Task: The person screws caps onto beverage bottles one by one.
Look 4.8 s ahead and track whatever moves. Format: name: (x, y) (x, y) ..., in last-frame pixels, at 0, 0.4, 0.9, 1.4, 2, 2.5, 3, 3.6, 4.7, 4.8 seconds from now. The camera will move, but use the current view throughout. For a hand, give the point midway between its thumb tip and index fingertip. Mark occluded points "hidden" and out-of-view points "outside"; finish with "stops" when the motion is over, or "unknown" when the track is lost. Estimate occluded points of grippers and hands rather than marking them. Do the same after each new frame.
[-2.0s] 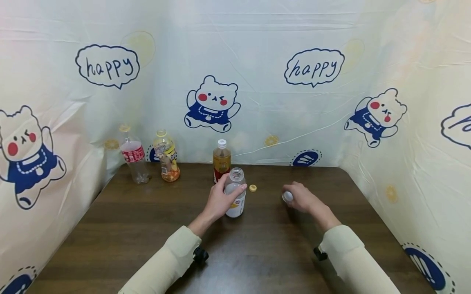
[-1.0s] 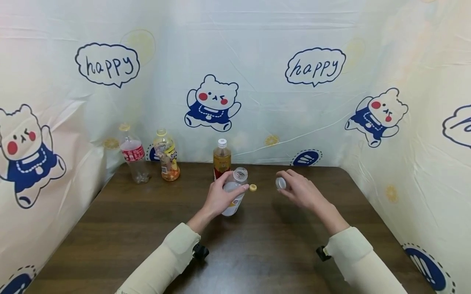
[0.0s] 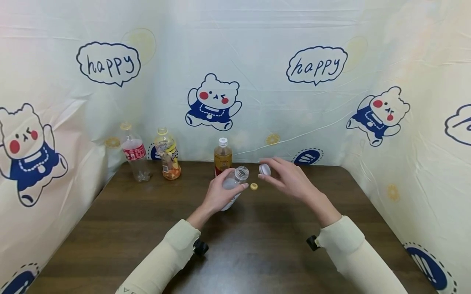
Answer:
white bottle cap: (265, 170) (256, 170) (248, 172) (243, 171) (240, 173) stops
right hand: (252, 170) (244, 172) (236, 174) (232, 175) (230, 178) (230, 179) (235, 172) (230, 177) (231, 179) (231, 181)

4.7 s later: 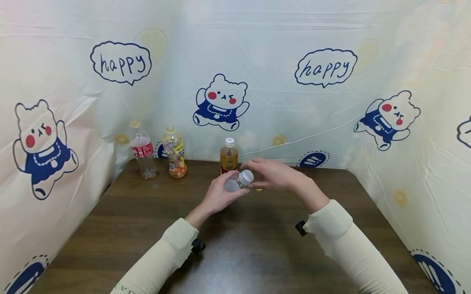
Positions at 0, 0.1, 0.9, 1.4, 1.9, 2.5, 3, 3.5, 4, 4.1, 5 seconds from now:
white bottle cap: (247, 176) (247, 176) (248, 177) (248, 177) (247, 177) (247, 177) (248, 179) (247, 179) (248, 179) (248, 179) (237, 174)
right hand: (238, 179) (237, 181) (238, 179) (240, 182) (237, 182) (238, 182) (236, 184) (237, 181) (236, 184) (236, 184) (248, 183)

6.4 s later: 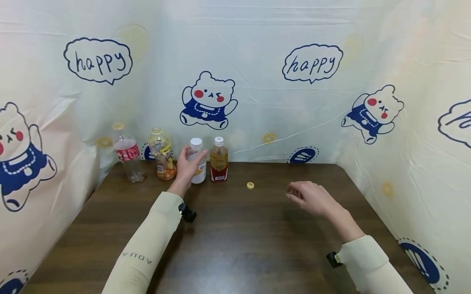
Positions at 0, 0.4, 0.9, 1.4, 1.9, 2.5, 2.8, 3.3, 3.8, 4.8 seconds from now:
yellow bottle cap: hidden hidden hidden hidden (314, 204) (314, 204) (314, 204) (314, 205) (314, 206) (306, 195)
left hand: (191, 147) (190, 145) (190, 144) (184, 143) (169, 140) (148, 137) (147, 137) (149, 136) (150, 136) (161, 139)
right hand: (280, 197) (281, 196) (283, 192) (291, 194) (300, 201) (305, 206) (305, 207) (305, 205) (303, 207) (298, 196)

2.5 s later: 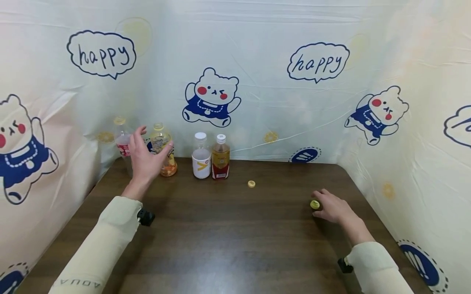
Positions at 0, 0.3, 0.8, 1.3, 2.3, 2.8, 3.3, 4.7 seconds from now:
yellow-labeled tea bottle: (164, 151) (164, 151) (164, 152) (164, 152) (168, 159) (173, 163) (175, 164) (210, 178)
yellow bottle cap: (315, 204) (315, 204) (315, 206) (315, 206) (308, 195) (297, 193) (290, 190) (269, 178)
left hand: (151, 134) (149, 133) (152, 133) (152, 132) (164, 136) (170, 141) (172, 142) (210, 157)
right hand: (306, 206) (306, 206) (306, 205) (304, 207) (299, 196) (288, 194) (279, 192) (258, 180)

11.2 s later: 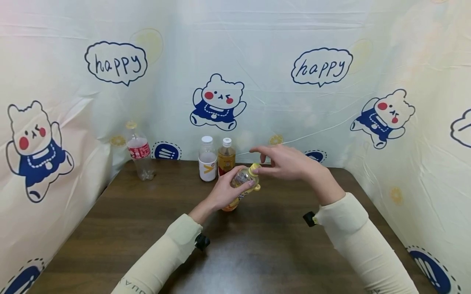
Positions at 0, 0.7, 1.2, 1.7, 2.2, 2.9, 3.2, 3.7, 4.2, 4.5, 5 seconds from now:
right hand: (244, 163) (247, 168) (246, 173) (247, 168) (246, 172) (248, 165) (246, 173) (251, 166) (248, 173) (252, 169) (246, 171)

